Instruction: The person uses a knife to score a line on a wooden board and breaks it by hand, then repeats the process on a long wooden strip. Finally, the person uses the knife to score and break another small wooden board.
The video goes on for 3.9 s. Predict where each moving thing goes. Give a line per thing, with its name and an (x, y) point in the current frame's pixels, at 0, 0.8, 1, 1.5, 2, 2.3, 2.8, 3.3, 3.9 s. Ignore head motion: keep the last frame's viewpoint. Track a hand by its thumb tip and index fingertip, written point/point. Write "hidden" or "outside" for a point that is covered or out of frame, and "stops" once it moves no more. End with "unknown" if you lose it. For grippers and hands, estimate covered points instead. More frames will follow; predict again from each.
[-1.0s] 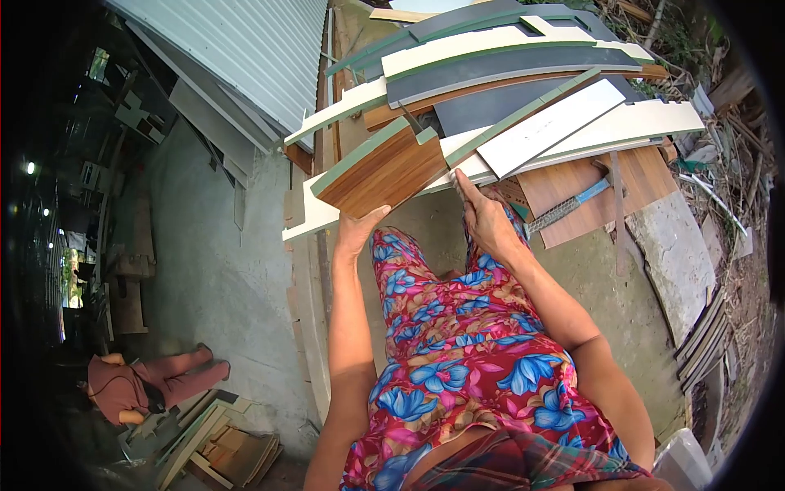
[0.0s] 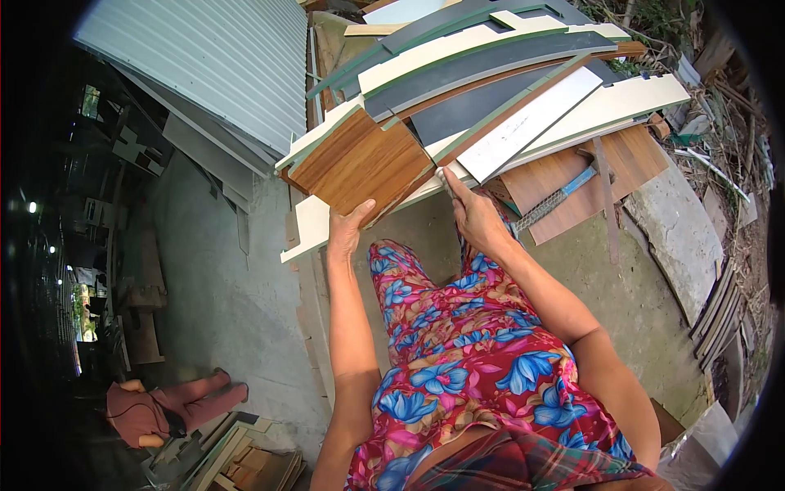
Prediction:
notched brown wood-grain board: (361, 166) (354, 177) (365, 180) (336, 181) (343, 176) (345, 177) (342, 174) (345, 174) (348, 177)
thin-bladed knife: (439, 173) (421, 174) (420, 175) (423, 177) (424, 181) (420, 175) (428, 187) (434, 193) (427, 186)
left hand: (371, 200)/(353, 178) (294, 185)/(271, 175) (332, 143)/(288, 116) (388, 137)/(384, 125) (391, 149)/(391, 149) (396, 161)/(390, 154) (396, 165)/(387, 152) (394, 154)/(391, 143) (395, 146)/(389, 142)
right hand: (459, 204)/(449, 168) (442, 209)/(435, 172) (444, 210)/(436, 173) (444, 210)/(432, 170) (445, 209)/(433, 174) (439, 202)/(427, 166) (452, 222)/(438, 184) (460, 229)/(443, 187) (444, 203)/(427, 169)

